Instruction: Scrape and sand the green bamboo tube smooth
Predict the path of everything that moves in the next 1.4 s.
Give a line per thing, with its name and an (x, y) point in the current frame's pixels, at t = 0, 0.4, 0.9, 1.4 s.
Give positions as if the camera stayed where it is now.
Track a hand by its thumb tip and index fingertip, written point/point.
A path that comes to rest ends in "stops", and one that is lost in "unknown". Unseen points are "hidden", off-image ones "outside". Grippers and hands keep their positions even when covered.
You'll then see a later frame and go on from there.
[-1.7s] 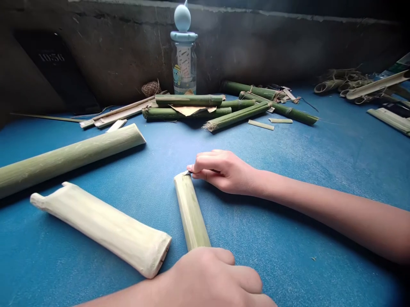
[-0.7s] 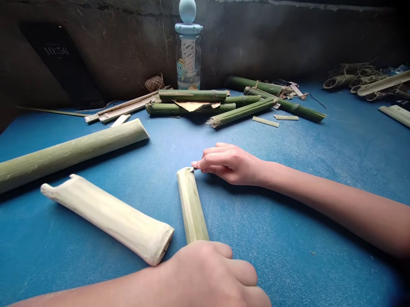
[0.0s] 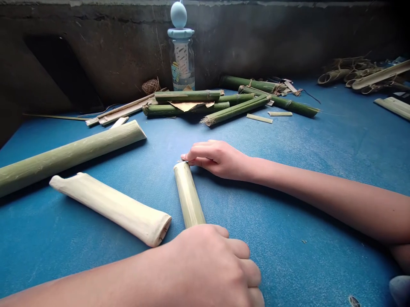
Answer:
scraped green bamboo tube: (192, 211) (191, 212) (192, 211) (199, 216)
wooden-handled carving knife: (186, 161) (195, 162) (205, 151) (206, 161)
left hand: (244, 305)/(227, 303) (256, 303)/(228, 291) outside/(231, 300) outside
right hand: (192, 160)/(192, 166) (201, 161)/(196, 166) (200, 156)/(192, 158) (209, 163)/(212, 164)

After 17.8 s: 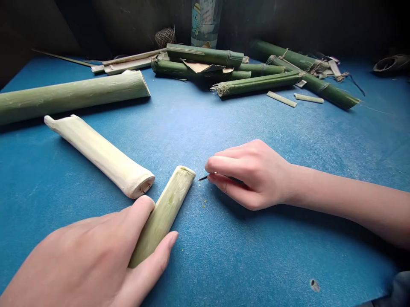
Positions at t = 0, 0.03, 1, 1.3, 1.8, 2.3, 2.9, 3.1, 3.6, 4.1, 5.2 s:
scraped green bamboo tube: hidden hidden hidden (15, 305) outside (123, 260) (158, 234) (185, 240) (180, 240) (184, 222) (183, 221)
wooden-handled carving knife: (214, 175) (212, 176) (210, 132) (234, 106) stops
piece of sandpaper: (202, 67) (202, 67) (202, 67) (202, 67) (195, 93) (184, 148) (202, 157) (212, 148) (222, 142) (204, 166) (202, 159)
right hand: (215, 178)/(220, 184) (213, 178)/(217, 184) (217, 134)/(202, 123) (203, 77)/(201, 55) (223, 98)/(194, 80) (192, 177)/(169, 161) (207, 186)/(184, 173) (220, 167)/(205, 162) (242, 134)/(229, 147) (211, 195)/(187, 194) (215, 179)/(192, 175)

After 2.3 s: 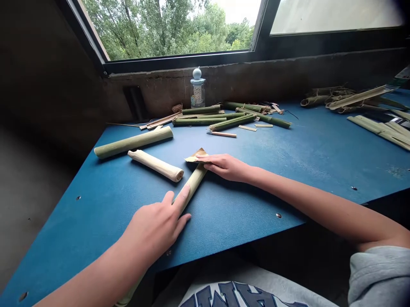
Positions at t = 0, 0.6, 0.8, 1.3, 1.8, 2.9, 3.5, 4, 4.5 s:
scraped green bamboo tube: (176, 207) (190, 198) (205, 196) (202, 193) (202, 199) (202, 199) (200, 204) (208, 210) (209, 212)
piece of sandpaper: (197, 157) (207, 160) (212, 155) (216, 150) (209, 163) (208, 161) (210, 173) (214, 165) (208, 165)
left hand: (185, 208)/(187, 185) (182, 212)/(196, 196) (202, 220)/(211, 206) (208, 242)/(198, 238) (228, 234)/(212, 237) (226, 240)/(206, 238) (229, 238)/(211, 243) (231, 254)/(217, 250) (231, 252)/(218, 249)
right hand: (204, 166)/(192, 161) (211, 169)/(200, 166) (216, 159)/(209, 160) (220, 142)/(218, 150) (214, 170)/(203, 172) (214, 163)/(204, 165) (209, 179)/(200, 179) (208, 178)/(200, 176) (201, 184)/(197, 183)

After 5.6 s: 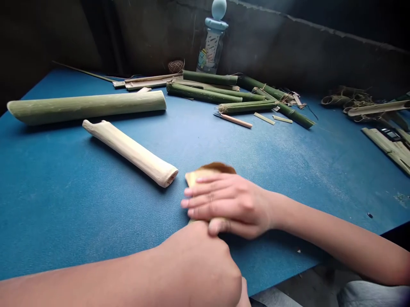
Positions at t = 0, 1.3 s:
piece of sandpaper: (210, 177) (224, 155)
left hand: (233, 277)/(207, 294) (235, 289)/(207, 286)
right hand: (212, 211)/(196, 202) (226, 165)/(214, 167)

